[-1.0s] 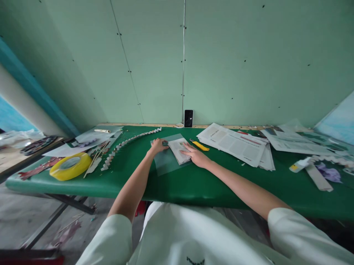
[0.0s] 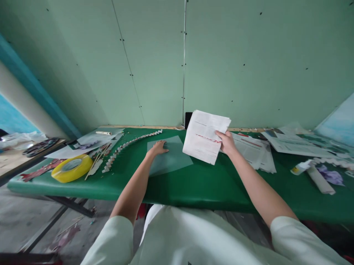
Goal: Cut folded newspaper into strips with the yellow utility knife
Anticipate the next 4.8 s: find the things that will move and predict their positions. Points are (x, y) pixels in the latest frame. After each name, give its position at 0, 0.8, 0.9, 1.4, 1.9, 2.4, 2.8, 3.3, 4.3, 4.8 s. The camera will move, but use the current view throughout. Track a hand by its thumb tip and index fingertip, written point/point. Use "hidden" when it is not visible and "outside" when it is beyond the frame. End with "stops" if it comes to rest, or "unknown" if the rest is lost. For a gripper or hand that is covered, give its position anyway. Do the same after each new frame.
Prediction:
folded newspaper bundle: (205, 137) (192, 154) (192, 154) (192, 154) (192, 154) (192, 154) (192, 153) (192, 153) (185, 151) (191, 154)
translucent plastic cutting mat: (169, 155) (166, 162) stops
left hand: (171, 150)/(168, 141) (183, 140)/(182, 136) (182, 139)/(182, 136) (180, 137)/(180, 138) (176, 134)/(179, 139) (175, 134)/(180, 138) (175, 137)/(181, 138) (177, 138)/(181, 139) (170, 131)/(172, 133) (176, 135)/(178, 138)
right hand: (213, 132)/(213, 130) (198, 142)/(197, 143) (198, 141)/(198, 142) (202, 139)/(208, 147) (205, 138)/(205, 139) (207, 138)/(205, 135) (207, 137)/(207, 137) (208, 139)/(207, 139) (191, 152)/(190, 151) (201, 139)/(207, 145)

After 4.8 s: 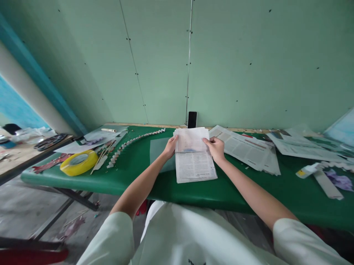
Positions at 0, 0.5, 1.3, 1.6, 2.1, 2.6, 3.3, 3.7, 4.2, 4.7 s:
folded newspaper bundle: (194, 153) (193, 151) (189, 154) (188, 155) (199, 136) (183, 140) (185, 142) (186, 143) stops
left hand: (179, 134)/(181, 137) (177, 134)/(179, 137) (178, 133)/(179, 137) (178, 132)/(180, 136) (175, 134)/(183, 133) (169, 134)/(168, 132) (172, 138)/(171, 137) stops
right hand: (203, 138)/(209, 145) (208, 137)/(206, 138) (197, 144)/(199, 139) (196, 147)/(197, 145) (211, 136)/(212, 135) (203, 145)/(202, 140) (197, 146)/(197, 140) (198, 145)/(199, 139) (200, 137)/(202, 140) (202, 137)/(203, 139)

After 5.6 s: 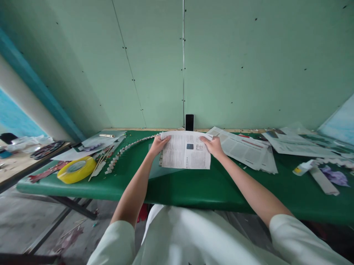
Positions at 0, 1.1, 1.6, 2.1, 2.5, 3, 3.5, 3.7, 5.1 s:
folded newspaper bundle: (185, 150) (181, 137) (187, 139) (187, 138) (182, 145) (181, 145) (188, 143) (184, 145) (179, 146)
right hand: (199, 137)/(202, 142) (202, 136)/(198, 142) (192, 145)/(193, 142) (193, 146)/(193, 147) (193, 149)/(188, 141) (192, 151)/(188, 140) (200, 142)/(198, 138) (197, 147)/(193, 136) (189, 158)/(176, 149)

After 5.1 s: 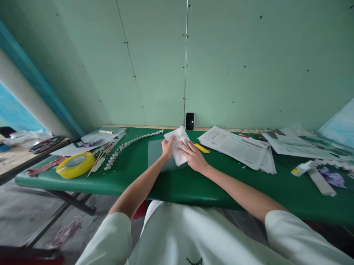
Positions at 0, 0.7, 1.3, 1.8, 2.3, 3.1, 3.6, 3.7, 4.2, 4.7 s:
folded newspaper bundle: (179, 144) (179, 145) (178, 145) (179, 145) (179, 145) (181, 145) (184, 140) (185, 139) (185, 138) (182, 136)
right hand: (189, 156)/(176, 147) (187, 156)/(179, 144) (188, 158)/(175, 148) (187, 158)/(175, 150) (186, 159)/(174, 150) (186, 151)/(185, 152) (188, 148)/(188, 147) (189, 147)/(188, 146) (190, 146)/(189, 146) (191, 145)/(190, 151)

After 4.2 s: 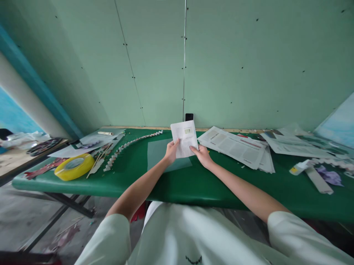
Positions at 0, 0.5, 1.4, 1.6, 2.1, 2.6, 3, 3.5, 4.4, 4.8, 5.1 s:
folded newspaper bundle: (184, 138) (181, 137) (188, 135) (187, 136) (190, 136) (190, 133) (191, 134) (193, 135) (192, 147) (185, 145) (184, 145)
left hand: (180, 138)/(183, 140) (177, 135)/(177, 139) (187, 143)/(183, 143) (185, 141)/(183, 142) (182, 139)/(183, 146) (196, 147)/(196, 149) (195, 148)/(195, 152) (195, 150)/(194, 154) (188, 146)/(187, 148) (181, 144)/(179, 146) (181, 146)/(180, 147)
right hand: (190, 146)/(188, 147) (190, 146)/(189, 151) (193, 144)/(191, 148) (193, 144)/(191, 148) (195, 142)/(193, 146) (195, 141)/(196, 149) (202, 134)/(202, 136) (209, 131)/(209, 134) (198, 140)/(200, 143) (191, 150)/(189, 143) (191, 150)/(189, 144)

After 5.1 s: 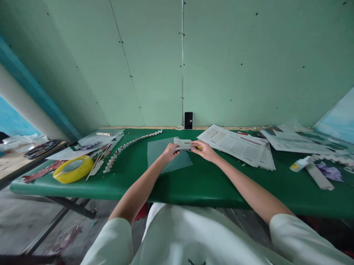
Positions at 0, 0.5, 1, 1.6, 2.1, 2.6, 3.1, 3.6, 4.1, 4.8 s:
folded newspaper bundle: (184, 144) (183, 145) (186, 144) (189, 140) (192, 135) (192, 135) (197, 136) (194, 139) (187, 143) (179, 149)
translucent plastic cutting mat: (168, 155) (168, 155) (168, 155) (168, 155) (168, 155) (168, 155) (168, 155) (157, 166) (167, 157) (170, 157)
left hand: (181, 145)/(180, 147) (181, 145)/(180, 147) (179, 139)/(181, 147) (180, 146)/(177, 143) (179, 142)/(179, 140) (179, 144)/(178, 140) (192, 170)/(189, 154) (174, 174)/(180, 168) (185, 162)/(189, 160) (164, 155)/(160, 149)
right hand: (191, 150)/(189, 143) (192, 153)/(187, 145) (195, 144)/(194, 146) (198, 144)/(200, 144) (202, 141)/(202, 139) (203, 140)/(203, 138) (207, 140)/(206, 139) (204, 141)/(203, 141) (198, 145)/(197, 146) (189, 156)/(183, 153)

